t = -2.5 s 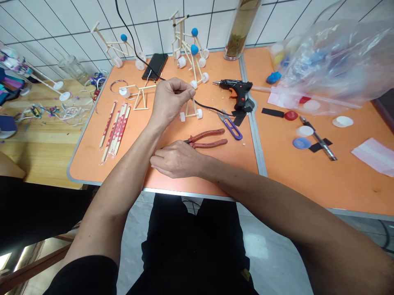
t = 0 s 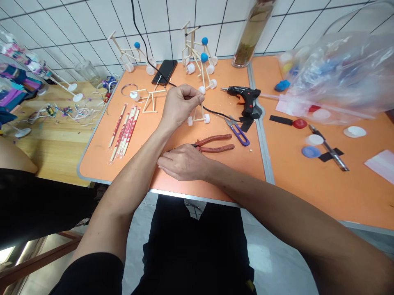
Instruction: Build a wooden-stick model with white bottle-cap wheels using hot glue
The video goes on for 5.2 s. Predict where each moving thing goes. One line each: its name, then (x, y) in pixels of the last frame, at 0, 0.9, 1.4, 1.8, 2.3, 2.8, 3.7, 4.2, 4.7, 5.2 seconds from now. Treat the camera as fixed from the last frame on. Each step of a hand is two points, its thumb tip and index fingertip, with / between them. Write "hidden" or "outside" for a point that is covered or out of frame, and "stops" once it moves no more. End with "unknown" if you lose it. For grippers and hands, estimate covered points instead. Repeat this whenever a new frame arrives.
triangular wooden-stick frame with two white cap wheels: (199, 113) (199, 113) (199, 113) (199, 113) (199, 113) (199, 114) (199, 114) (199, 105) (202, 116) (205, 116)
left hand: (205, 98)/(200, 99) (205, 98)/(199, 98) (206, 98)/(199, 99) (205, 98)/(199, 98) (206, 98)/(200, 99) (203, 99)/(202, 100) (211, 88)/(206, 97) (181, 75)/(180, 95) (200, 104)/(200, 110) (200, 108)/(198, 109)
right hand: (165, 161)/(168, 165) (164, 160)/(167, 164) (164, 161)/(167, 164) (164, 161)/(168, 165) (172, 150)/(174, 156) (202, 119)/(203, 111) (207, 120)/(206, 119) (209, 112)/(205, 109) (206, 108)/(201, 105) (206, 109)/(201, 94)

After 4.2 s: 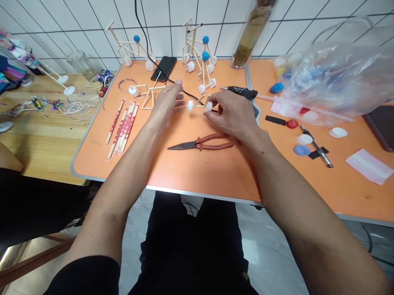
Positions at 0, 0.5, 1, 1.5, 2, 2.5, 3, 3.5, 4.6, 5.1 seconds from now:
triangular wooden-stick frame with two white cap wheels: (200, 102) (204, 113) (206, 114) (205, 100) (203, 94) (196, 79) (207, 79) (212, 75) (209, 78) (198, 69)
left hand: (184, 72)/(181, 92) (203, 101)/(201, 107) (202, 105)/(200, 106) (197, 96)/(196, 95) (196, 91)/(192, 91) (189, 86)/(186, 87) (197, 90)/(197, 88) (202, 89)/(198, 81) (199, 89)/(194, 84) (193, 84)/(186, 81)
right hand: (210, 110)/(206, 107) (208, 105)/(203, 103) (208, 106)/(203, 91) (222, 84)/(220, 89) (232, 70)/(222, 91) (199, 96)/(204, 102) (194, 100)/(208, 99) (208, 93)/(219, 92) (222, 78)/(222, 90) (238, 65)/(244, 72)

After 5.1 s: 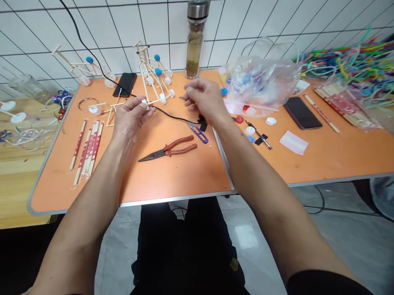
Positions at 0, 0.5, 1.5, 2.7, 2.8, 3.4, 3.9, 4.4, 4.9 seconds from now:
triangular wooden-stick frame with two white cap wheels: (150, 88) (149, 89) (144, 86) (143, 87) (143, 85) (147, 85) stops
black hot glue gun with long glue stick: (198, 103) (198, 103) (199, 92) (182, 76) (178, 83) (174, 106) (172, 108) stops

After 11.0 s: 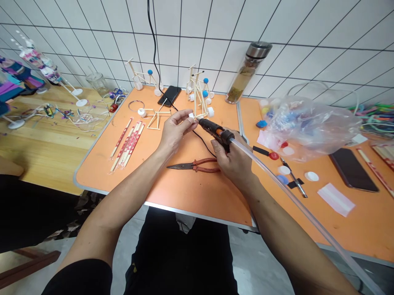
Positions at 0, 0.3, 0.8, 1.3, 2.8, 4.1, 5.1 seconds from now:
black hot glue gun with long glue stick: (218, 133) (221, 132) (228, 132) (221, 132) stops
right hand: (212, 141)/(214, 129) (214, 141)/(217, 129) (220, 140)/(224, 127) stops

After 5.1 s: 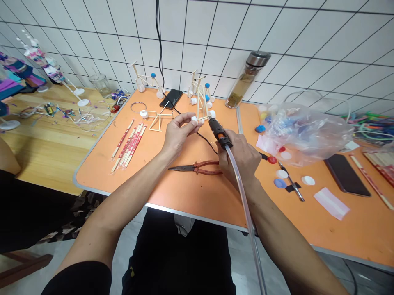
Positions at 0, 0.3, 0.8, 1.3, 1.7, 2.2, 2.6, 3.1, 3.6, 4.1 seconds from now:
black hot glue gun with long glue stick: (220, 134) (220, 135) (220, 135) (219, 135) (218, 136) (219, 136) (219, 137) (261, 124) (244, 133) (238, 133)
right hand: (218, 140)/(223, 130) (218, 140)/(223, 130) (218, 140)/(222, 130) (217, 142)/(221, 131) (216, 143)/(218, 132) (215, 144)/(217, 133) (214, 145)/(216, 134) (252, 125)/(251, 131) (240, 136)/(242, 137) (236, 139)/(241, 135)

